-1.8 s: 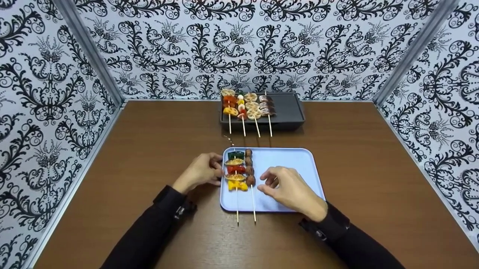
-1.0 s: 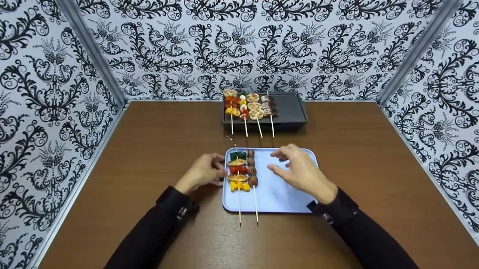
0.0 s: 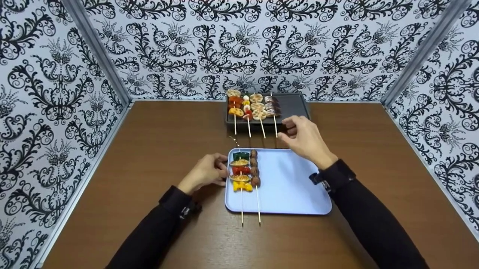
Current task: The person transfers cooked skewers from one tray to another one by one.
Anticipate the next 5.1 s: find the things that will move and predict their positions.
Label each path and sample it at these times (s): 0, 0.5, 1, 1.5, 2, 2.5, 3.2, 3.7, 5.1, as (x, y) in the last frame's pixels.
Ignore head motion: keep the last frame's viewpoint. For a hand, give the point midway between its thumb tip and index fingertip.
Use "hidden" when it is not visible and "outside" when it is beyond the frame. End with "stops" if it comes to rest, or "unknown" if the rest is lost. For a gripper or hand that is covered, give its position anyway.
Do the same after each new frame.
fish chunk skewer: (273, 111) (273, 111) (273, 111) (271, 110) (272, 109) (273, 110) (274, 112) (277, 113) (280, 138)
right hand: (283, 131) (281, 125) (278, 124) (278, 124) (279, 125) (280, 129) (279, 131) (282, 131) (291, 161)

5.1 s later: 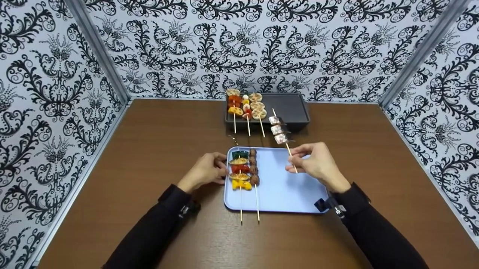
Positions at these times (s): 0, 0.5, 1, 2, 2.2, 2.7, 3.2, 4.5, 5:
fish chunk skewer: (281, 136) (284, 146) (285, 155) (277, 168) (275, 171) (272, 174) (270, 174) stops
right hand: (290, 160) (294, 172) (294, 182) (287, 194) (285, 196) (283, 199) (279, 200) (272, 204) (271, 204)

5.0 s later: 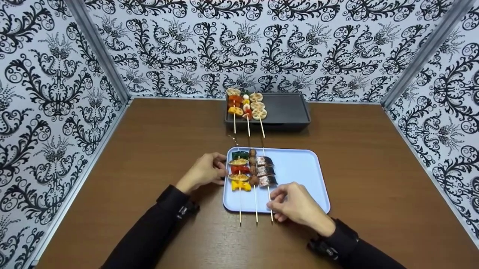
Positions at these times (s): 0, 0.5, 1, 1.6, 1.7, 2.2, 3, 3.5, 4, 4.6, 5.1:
right hand: (270, 206) (270, 206) (271, 206) (273, 195) (274, 192) (279, 174) (282, 140) (278, 129) (271, 125) (264, 126) (262, 126)

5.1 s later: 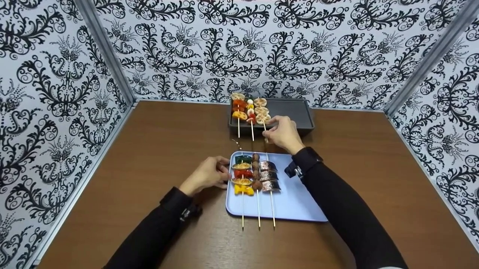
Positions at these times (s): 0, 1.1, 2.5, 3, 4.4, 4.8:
lotus root slice skewer: (263, 115) (263, 116) (268, 119) (270, 120) (278, 138) (281, 143)
right hand: (266, 131) (268, 137) (272, 139) (274, 141) (284, 163) (288, 170)

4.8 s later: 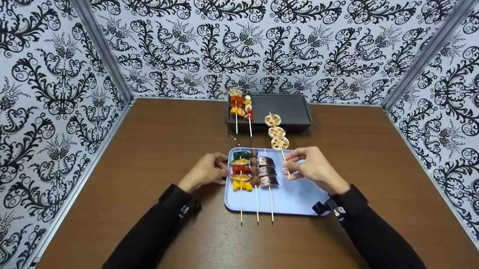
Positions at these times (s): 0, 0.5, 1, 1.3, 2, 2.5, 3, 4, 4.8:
lotus root slice skewer: (278, 138) (281, 146) (282, 155) (283, 161) (284, 171) (284, 175) (283, 176) stops
right hand: (286, 165) (288, 174) (290, 184) (291, 189) (291, 200) (291, 204) (290, 206) (286, 207) (301, 185)

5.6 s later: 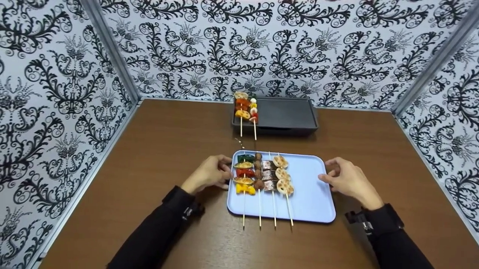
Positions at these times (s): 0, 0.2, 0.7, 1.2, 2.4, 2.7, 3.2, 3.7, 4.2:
left hand: (233, 172) (233, 171) (233, 172) (234, 172) (233, 149) (237, 137) (241, 125) stops

